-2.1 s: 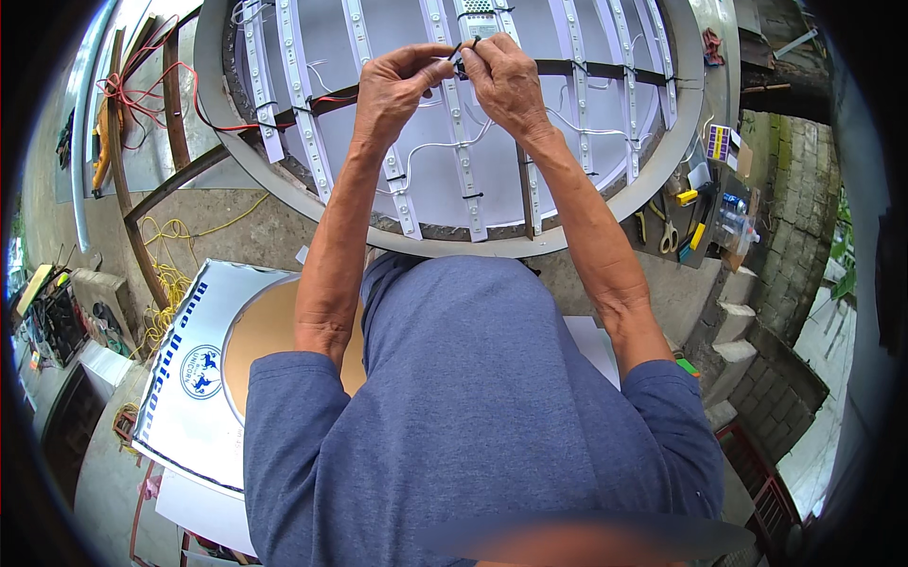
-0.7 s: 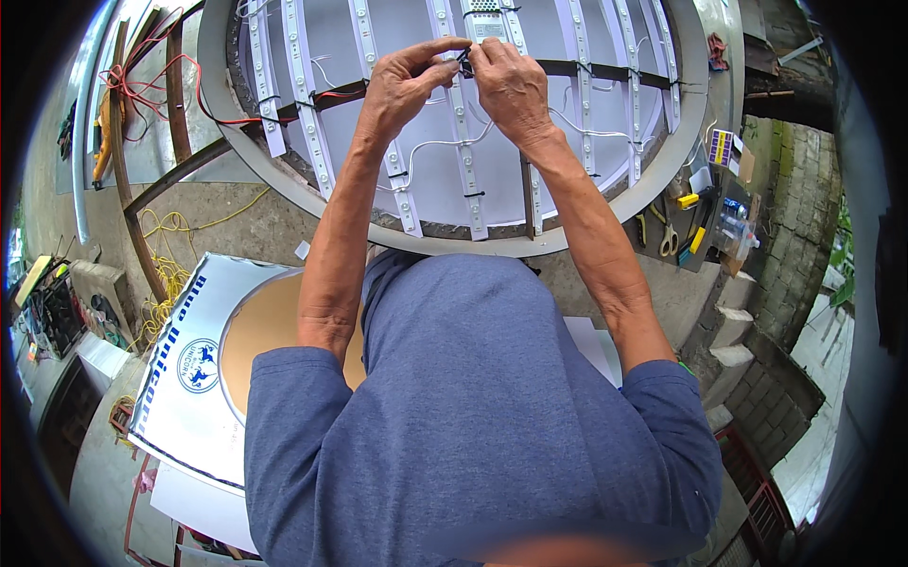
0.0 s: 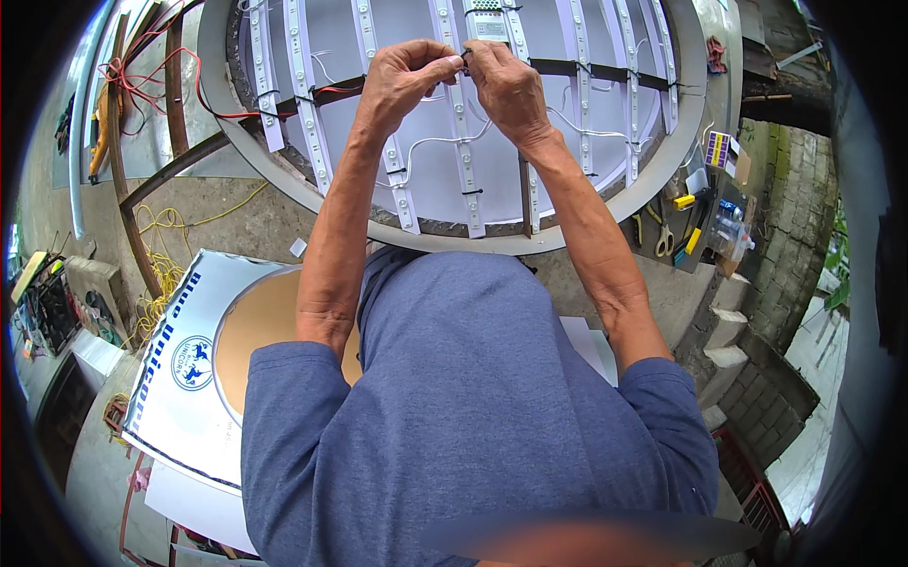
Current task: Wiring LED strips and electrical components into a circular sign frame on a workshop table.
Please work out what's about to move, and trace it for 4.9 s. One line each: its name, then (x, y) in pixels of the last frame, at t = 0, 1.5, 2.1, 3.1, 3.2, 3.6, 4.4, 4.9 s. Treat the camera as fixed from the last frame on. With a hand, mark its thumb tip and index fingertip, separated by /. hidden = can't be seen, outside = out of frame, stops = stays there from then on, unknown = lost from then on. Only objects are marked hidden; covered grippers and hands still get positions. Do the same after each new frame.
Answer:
black zip tie: (465, 57) (491, 40) (524, 47) (531, 43) (530, 44) (513, 34) (512, 35) (542, 59)
right hand: (468, 61)/(469, 46) (519, 21)/(514, 29) (545, 57)/(540, 40) (495, 46)/(483, 46) (495, 46)/(482, 46) (488, 36)/(475, 40) (487, 38)/(475, 43) (514, 55)/(498, 57)

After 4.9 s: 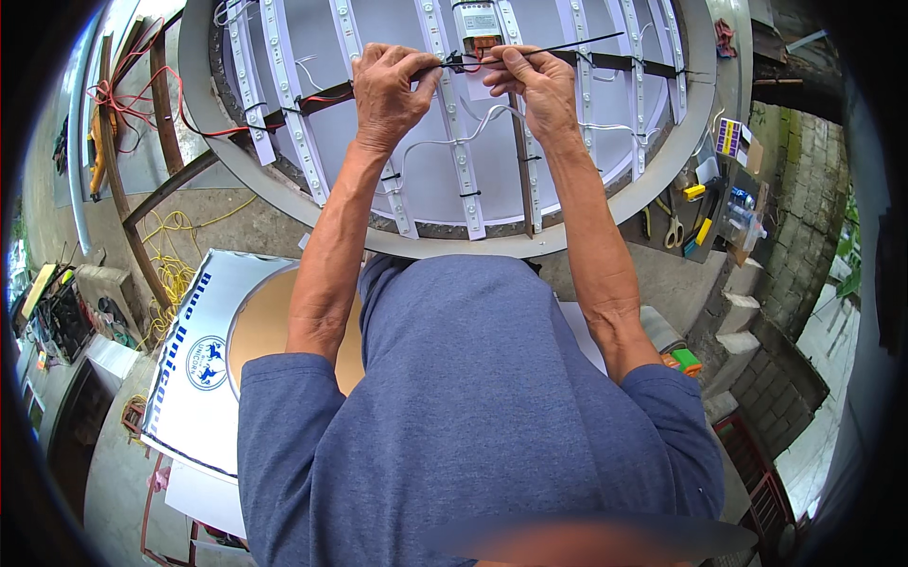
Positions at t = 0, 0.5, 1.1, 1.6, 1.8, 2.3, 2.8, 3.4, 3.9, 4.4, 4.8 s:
black zip tie: (536, 51) (487, 29) (452, 42) (387, 65) (361, 77) (351, 49) (335, 52) (335, 49) (354, 49) (326, 66) (325, 73)
left hand: (437, 73)/(436, 64) (442, 77)/(434, 64) (437, 78)/(420, 76) (421, 78)/(422, 66) (422, 79)/(425, 66) (390, 61)/(391, 64) (376, 67)/(375, 67) (411, 65)/(407, 60) (405, 61)/(399, 57) (394, 64)/(384, 65) (393, 63)/(385, 68)
right hand: (505, 49)/(489, 51) (438, 52)/(428, 56) (415, 58)/(409, 59) (392, 85)/(387, 78) (384, 84)/(386, 76) (371, 68)/(389, 75) (373, 71)/(387, 76) (361, 74)/(373, 77) (674, 213)/(680, 203) (664, 232)/(672, 222) (662, 240)/(669, 233)

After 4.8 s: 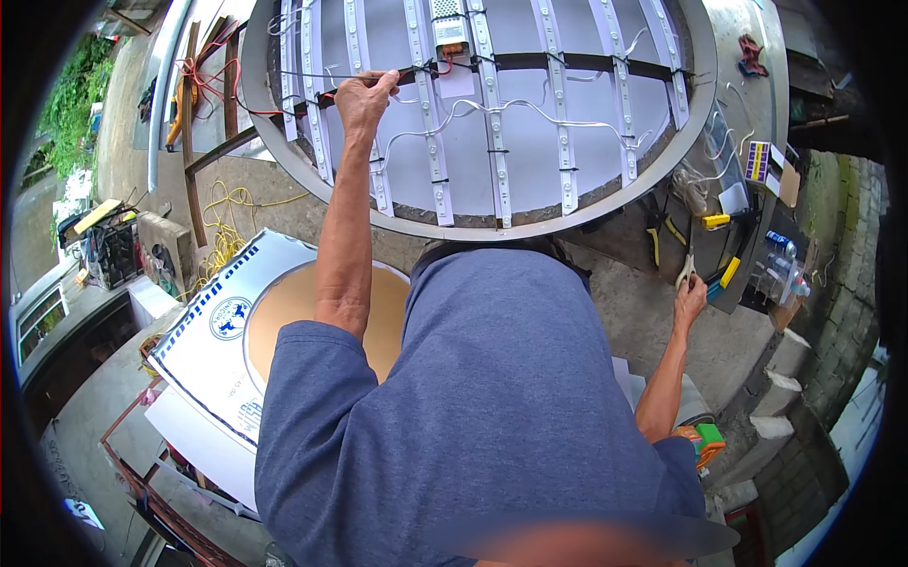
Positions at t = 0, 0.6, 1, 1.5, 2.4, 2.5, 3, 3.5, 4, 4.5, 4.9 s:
black zip tie: (340, 77) (335, 76) (335, 74) (337, 71) (324, 64) (468, 97) hidden hidden hidden hidden hidden
cream-handled scissors: (688, 266) (555, 131) (460, 93) (449, 85) (586, 52) (673, 89) (711, 228) stops
left hand: (393, 71)/(391, 76) (401, 70)/(401, 76) (404, 66)/(403, 72) (407, 66)/(405, 72) (370, 59)/(386, 63) (474, 85)/(482, 94) (655, 270)/(654, 261) (635, 263)/(633, 252) (382, 226)/(386, 225) (263, 186)/(266, 176) (240, 133)/(246, 123)
right hand: (686, 283)/(694, 275) (588, 175)/(595, 151) (492, 118)/(503, 109) (476, 110)/(487, 101) (590, 61)/(598, 41) (665, 98)/(677, 81) (706, 227)/(708, 235) (716, 228)/(719, 224) (549, 109)/(538, 85) (317, 122)/(315, 115) (251, 94)/(269, 82)

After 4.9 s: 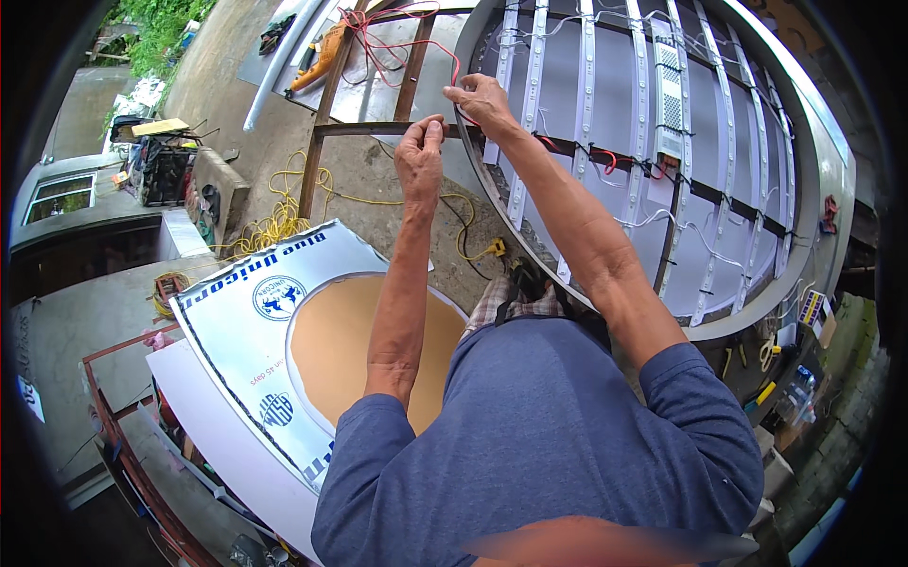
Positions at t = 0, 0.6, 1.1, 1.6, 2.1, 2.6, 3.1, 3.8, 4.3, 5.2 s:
red and black wire: (380, 35) (371, 38) (374, 33) (429, 38) (466, 150) (476, 283) (443, 341) (442, 313) (459, 273) (439, 349)
left hand: (437, 123)/(443, 116) (368, 80)/(360, 77) (372, 24)/(373, 39) outside (489, 203)/(510, 186) (467, 300)/(486, 287) (437, 363)/(446, 351) (419, 351)/(419, 319) (435, 293)/(444, 303) (414, 400)/(415, 410)
right hand: (448, 88)/(462, 85) (487, 91)/(479, 99) (507, 183)/(510, 193) (575, 103)/(569, 109) (598, 91)/(581, 95) (546, 209)/(536, 221) (483, 259)/(475, 270) (458, 280)/(454, 284) (449, 315)/(459, 314) (483, 344)/(480, 336)

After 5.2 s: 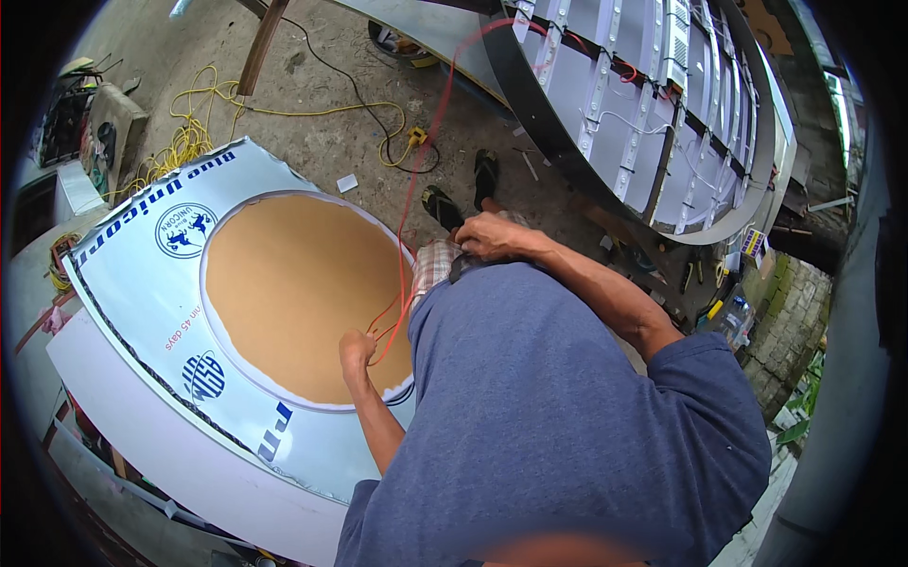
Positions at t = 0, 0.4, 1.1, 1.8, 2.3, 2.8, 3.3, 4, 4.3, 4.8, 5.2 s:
red and black wire: (400, 262) (407, 207) (573, 36) (529, 59) (535, 80) (530, 81) (526, 76) (527, 79) (526, 81) (526, 79) (534, 82)
left hand: (368, 329)/(372, 342) (409, 231)/(412, 235) (567, 39)/(563, 41) (464, 22)/(457, 16) (462, 30)/(454, 22) (462, 26)/(458, 19) (464, 25)/(461, 21) (475, 27)/(468, 24) (475, 23)/(470, 22) (489, 19)/(486, 14) (494, 18)/(492, 12)
right hand: (466, 248)/(459, 241) (472, 207)/(464, 182) (586, 70)/(593, 38) (529, 23)/(532, 24) (510, 26)/(517, 22) (504, 29)/(511, 22) (506, 27)/(508, 19) (503, 28)/(507, 23) (502, 26)/(503, 15) (511, 24)/(509, 13) (521, 28)/(514, 14)

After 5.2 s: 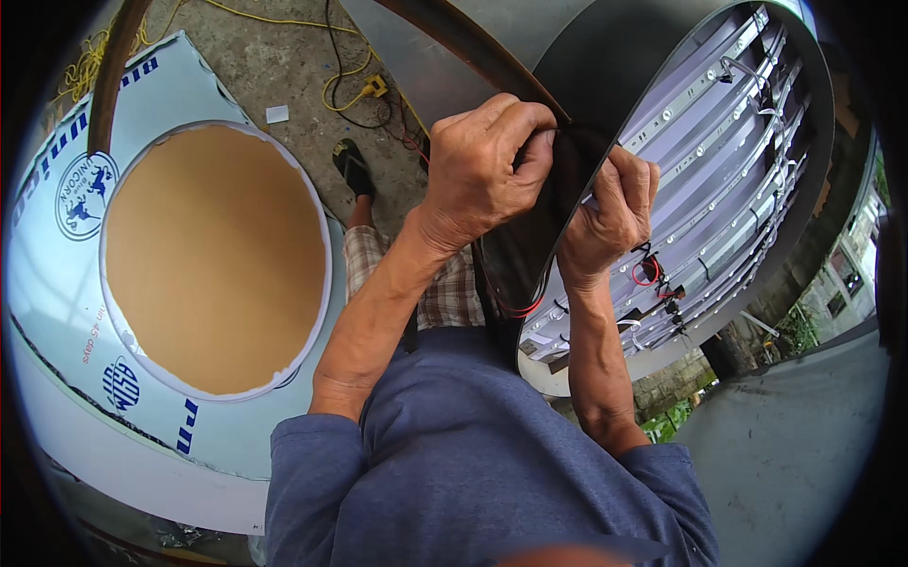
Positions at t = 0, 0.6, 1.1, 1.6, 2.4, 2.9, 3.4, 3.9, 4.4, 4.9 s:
red and black wire: (519, 309) (512, 306) (441, 196) (437, 188) (438, 192) (442, 184) (439, 182) (440, 181) (425, 158) (508, 297)
left hand: (545, 129)/(550, 122) (549, 130)/(551, 127) (552, 135)/(546, 121) (556, 140)/(553, 125) (557, 138)/(546, 129) (553, 140)/(548, 133) (546, 140)/(541, 131) (555, 154)/(549, 144) (551, 146)/(550, 115) (541, 139)/(550, 124)
right hand: (572, 163)/(583, 143) (572, 168)/(586, 147) (571, 163)/(592, 147) (579, 175)/(601, 152) (578, 173)/(598, 148) (584, 177)/(603, 152) (581, 172)/(602, 154) (579, 171)/(598, 153) stops

